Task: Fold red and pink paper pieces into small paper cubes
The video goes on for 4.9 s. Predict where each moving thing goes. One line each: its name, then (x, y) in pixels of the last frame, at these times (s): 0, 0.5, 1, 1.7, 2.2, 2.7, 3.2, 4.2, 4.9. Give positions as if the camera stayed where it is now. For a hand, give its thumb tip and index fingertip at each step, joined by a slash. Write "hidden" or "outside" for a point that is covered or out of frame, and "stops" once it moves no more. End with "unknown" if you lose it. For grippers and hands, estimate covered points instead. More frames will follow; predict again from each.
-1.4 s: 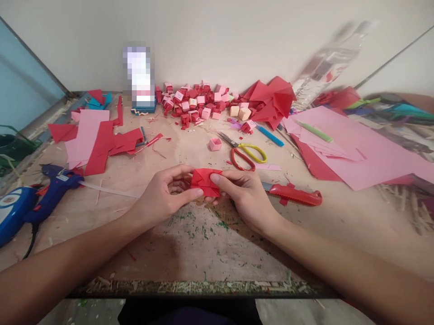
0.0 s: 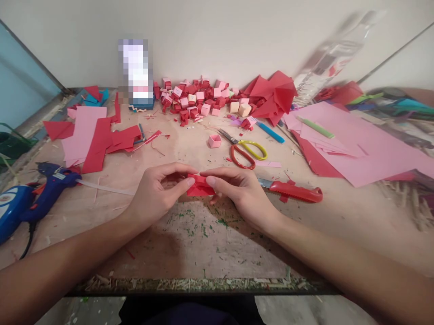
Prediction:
left hand: (195, 177)/(198, 175) (197, 176)/(199, 181) (197, 175)/(200, 180) (190, 177)/(198, 179) (195, 172)/(197, 180) (195, 171)/(198, 179) (194, 171)/(197, 179) (200, 176)/(199, 182) (199, 179)/(200, 185)
right hand: (204, 177)/(199, 177) (202, 180)/(199, 178) (202, 181)/(200, 178) (202, 181)/(200, 179) (208, 175)/(201, 172) (205, 176)/(200, 174) (205, 175)/(200, 177) (202, 176)/(201, 186) (201, 178)/(201, 187)

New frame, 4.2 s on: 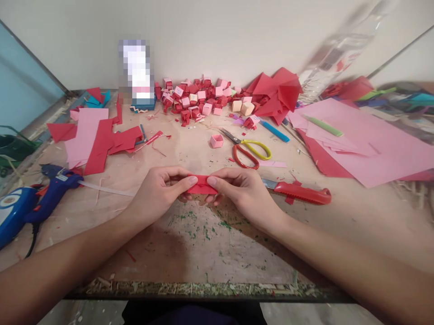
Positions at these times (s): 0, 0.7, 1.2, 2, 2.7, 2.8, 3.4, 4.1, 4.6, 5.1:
small folded red paper: (202, 185) (202, 184) (201, 184) (203, 189) (205, 193) (206, 188) (204, 181) (205, 185) (203, 180) (203, 175)
left hand: (201, 177)/(200, 183) (201, 181)/(202, 186) (195, 178)/(194, 189) (197, 180)/(198, 192) (201, 185)/(201, 185) (201, 187)/(203, 180) (197, 183)/(203, 175) (197, 183)/(199, 188) (194, 177)/(198, 172) (194, 176)/(201, 170)
right hand: (203, 178)/(203, 187) (203, 180)/(202, 188) (203, 181)/(204, 190) (210, 181)/(210, 198) (205, 182)/(204, 193) (206, 179)/(205, 191) (206, 186)/(198, 181) (204, 184)/(199, 187) (205, 183)/(204, 191) (208, 177)/(211, 189)

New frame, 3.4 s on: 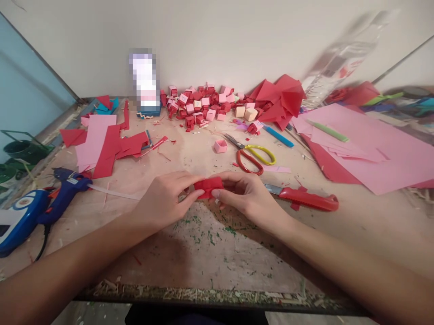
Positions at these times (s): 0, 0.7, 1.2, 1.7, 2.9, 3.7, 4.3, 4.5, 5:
left hand: (201, 189)/(207, 181) (201, 189)/(202, 194) (199, 182)/(202, 178) (198, 181)/(205, 175) (203, 183)/(199, 196) (202, 185)/(203, 183) (198, 183)/(203, 186) (202, 186)/(203, 184) (206, 189)/(208, 186)
right hand: (210, 192)/(202, 187) (208, 189)/(203, 193) (209, 189)/(208, 196) (212, 183)/(215, 194) (210, 186)/(211, 197) (211, 187)/(205, 187) (217, 190)/(203, 187) (221, 192)/(203, 186) (206, 188)/(201, 188)

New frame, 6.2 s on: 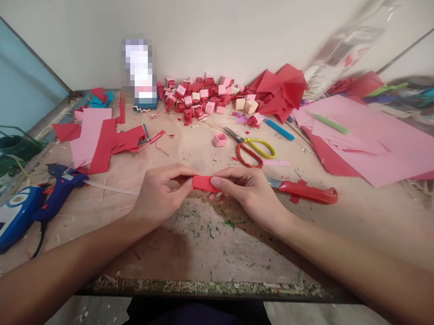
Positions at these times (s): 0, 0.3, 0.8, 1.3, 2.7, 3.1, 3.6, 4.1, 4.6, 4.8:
left hand: (192, 179)/(201, 181) (199, 184)/(207, 185) (195, 179)/(202, 180) (199, 174)/(197, 172) (193, 172)/(202, 175) (202, 180)/(201, 179) (204, 180)/(203, 186) (205, 180)/(205, 186) (202, 179)/(202, 191) (203, 183)/(205, 192)
right hand: (208, 179)/(205, 184) (207, 183)/(204, 187) (209, 177)/(203, 188) (209, 182)/(202, 172) (214, 182)/(204, 177) (218, 182)/(206, 176) (206, 182)/(204, 189) (207, 180)/(205, 186) (207, 183)/(205, 188) (207, 185)/(202, 189)

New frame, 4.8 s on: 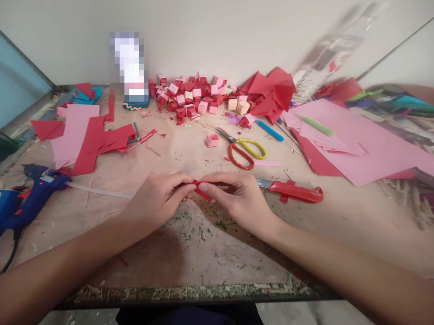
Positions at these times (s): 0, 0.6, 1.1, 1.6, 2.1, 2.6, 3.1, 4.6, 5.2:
small folded red paper: (201, 190) (202, 188) (201, 190) (201, 190) (200, 196) (199, 194) (197, 188) (200, 179) (199, 179)
left hand: (194, 184)/(196, 192) (196, 184)/(197, 192) (194, 184)/(197, 189) (195, 184)/(199, 192) (193, 188)/(199, 195) (193, 186)/(198, 193) (191, 179)/(195, 186) (195, 180)/(193, 183) (188, 180)/(195, 177)

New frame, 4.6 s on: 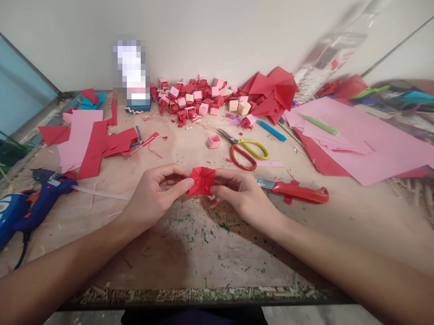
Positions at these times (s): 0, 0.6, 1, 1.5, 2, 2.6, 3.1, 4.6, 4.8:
small folded red paper: (202, 181) (201, 181) (202, 183) (201, 187) (201, 178) (198, 181) (198, 184) (194, 171) (195, 175)
left hand: (196, 182)/(194, 185) (189, 182)/(197, 179) (198, 186)/(199, 182) (194, 184)/(194, 180) (189, 180)/(190, 181) (191, 177)/(190, 180) (188, 178)/(189, 182) (190, 169)/(191, 169) (190, 173)/(192, 171)
right hand: (204, 190)/(195, 188) (199, 190)/(195, 188) (202, 186)/(200, 193) (206, 184)/(200, 182) (202, 182)/(201, 185) (200, 187)/(194, 182) (201, 188)/(191, 182) (212, 173)/(207, 172) (209, 176)/(203, 178)

